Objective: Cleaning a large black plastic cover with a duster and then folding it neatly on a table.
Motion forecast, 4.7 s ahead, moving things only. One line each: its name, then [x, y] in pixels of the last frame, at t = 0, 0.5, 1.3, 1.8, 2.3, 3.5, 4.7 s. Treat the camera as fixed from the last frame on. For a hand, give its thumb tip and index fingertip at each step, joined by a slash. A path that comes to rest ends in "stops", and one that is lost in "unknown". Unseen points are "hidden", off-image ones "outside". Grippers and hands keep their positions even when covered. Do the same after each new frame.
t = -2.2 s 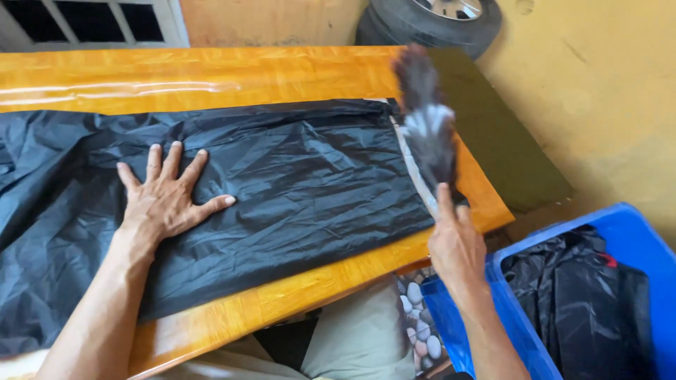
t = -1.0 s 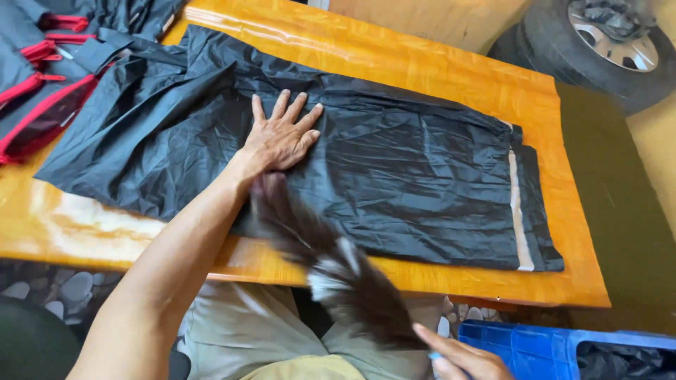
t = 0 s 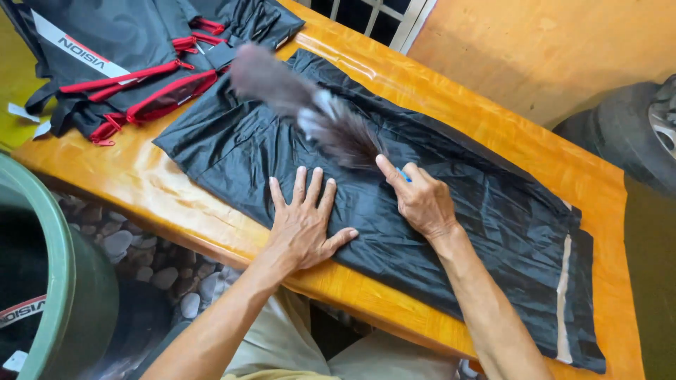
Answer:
feather duster with blue handle: [323, 120] [320, 111] [441, 144] [514, 179] [581, 327] [648, 326] [648, 326]
left hand: [357, 237]/[332, 187] [357, 235]/[331, 185] [371, 238]/[347, 188] [383, 245]/[361, 193] [397, 247]/[365, 192] [386, 248]/[363, 196] [392, 132]/[392, 115]
right hand: [389, 186]/[373, 167] [367, 175]/[356, 152] [470, 229]/[466, 201] [528, 302]/[541, 262] outside [575, 342]/[629, 369] [473, 168]/[477, 152]

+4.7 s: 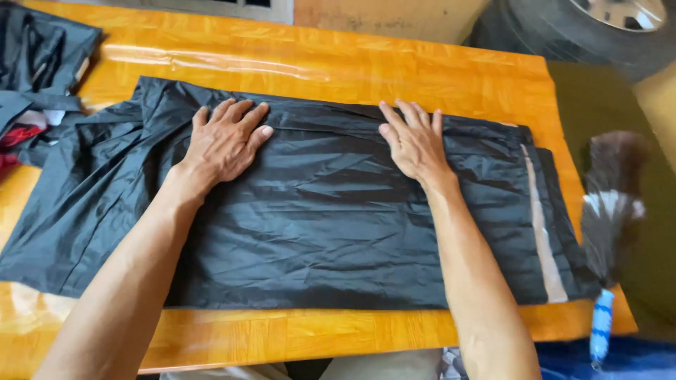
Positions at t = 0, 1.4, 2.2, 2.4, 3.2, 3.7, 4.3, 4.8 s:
black plastic cover with silver stripe: [290, 206] [290, 206] [311, 200] [308, 199] [297, 200] [276, 203] [278, 204] [296, 186]
left hand: [268, 127]/[264, 103] [324, 129]/[321, 104] [263, 214]/[255, 171] [222, 223]/[211, 178] [56, 256]/outside [249, 334]/[269, 287] [249, 299]/[270, 270] [258, 238]/[256, 219]
right hand: [382, 127]/[381, 105] [380, 129]/[394, 102] [394, 125]/[391, 108] [395, 125]/[391, 108] [394, 122]/[392, 108] [467, 95]/[430, 94] [431, 322]/[412, 282] [483, 253]/[470, 222]

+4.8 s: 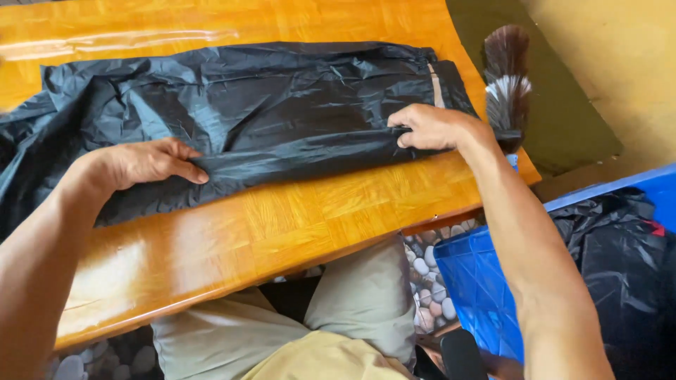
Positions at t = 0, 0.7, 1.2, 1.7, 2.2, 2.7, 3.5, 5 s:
black plastic cover with silver stripe: [227, 127] [216, 149] [233, 141] [233, 141] [233, 141] [228, 158] [227, 153] [230, 160]
left hand: [206, 181]/[202, 171] [217, 252]/[220, 220] [257, 209]/[256, 155] [255, 213]/[252, 152] [253, 174]/[237, 114] [208, 61]/[200, 64] [215, 57]/[213, 60] [210, 66]/[189, 65]
right hand: [404, 145]/[390, 126] [388, 210]/[383, 178] [288, 195]/[289, 150] [309, 113]/[330, 67] [340, 60]/[361, 40] [347, 65]/[363, 42] [359, 62]/[360, 54] [350, 62]/[358, 44]

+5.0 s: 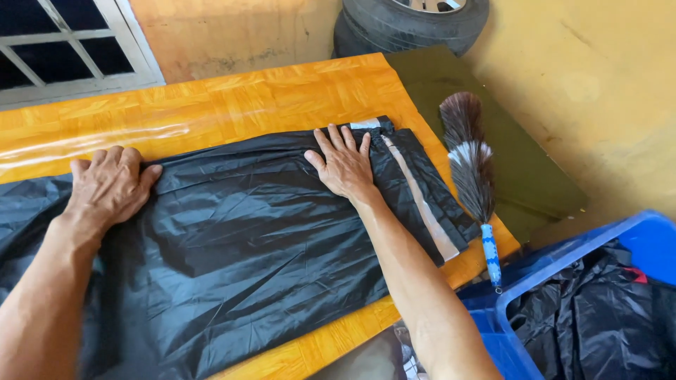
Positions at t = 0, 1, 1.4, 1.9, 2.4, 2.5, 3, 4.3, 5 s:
black plastic cover with silver stripe: [185, 264] [227, 238] [227, 238] [242, 238] [255, 227] [261, 222] [256, 221] [226, 219] [272, 226]
left hand: [157, 168]/[133, 168] [267, 221]/[255, 174] [268, 222]/[257, 176] [353, 192]/[345, 145] [381, 208]/[367, 157] [382, 208]/[368, 156] [380, 209]/[368, 158] [370, 195]/[355, 139] [375, 194]/[358, 151]
right hand: [308, 151]/[316, 129] [358, 140]/[356, 121] [394, 220]/[404, 189] [487, 234]/[486, 223] [457, 232]/[458, 228] [450, 238]/[453, 232] [437, 243]/[427, 235] [366, 214]/[368, 201] [464, 226]/[444, 212]

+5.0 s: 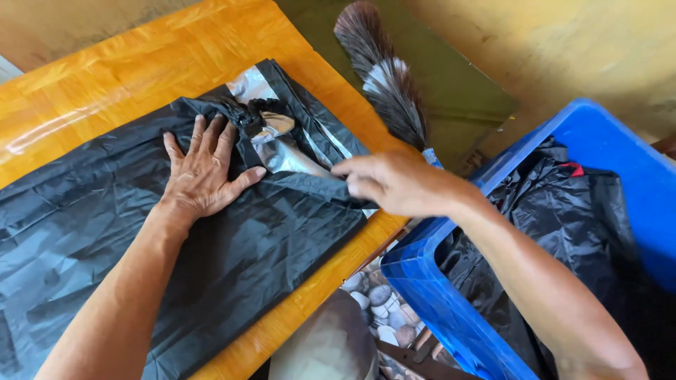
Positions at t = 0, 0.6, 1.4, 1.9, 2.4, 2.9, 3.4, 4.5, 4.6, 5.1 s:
black plastic cover with silver stripe: [111, 264] [116, 269] [101, 273] [108, 273] [100, 270] [102, 266] [97, 270] stops
right hand: [350, 191]/[329, 179] [348, 173]/[347, 161] [348, 167]/[360, 153] [306, 84]/[324, 68] [278, 149]/[280, 136] [291, 111]/[267, 87] [291, 101]/[261, 98] [317, 69]/[315, 59] [342, 53]/[338, 40] [265, 128]/[266, 94]

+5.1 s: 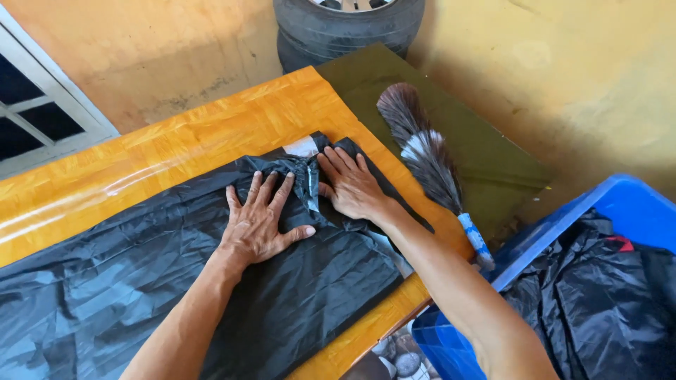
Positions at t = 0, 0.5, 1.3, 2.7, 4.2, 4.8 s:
black plastic cover with silver stripe: [158, 301] [163, 309] [163, 312] [163, 312] [188, 303] [177, 306]
left hand: [316, 229]/[292, 171] [315, 228]/[291, 172] [315, 232]/[291, 176] [297, 215]/[277, 178] outside outside
right hand: [315, 182]/[318, 153] [290, 170]/[317, 173] [271, 199]/[282, 162] [277, 175]/[285, 149] [264, 183]/[275, 152] [126, 280]/[123, 229]

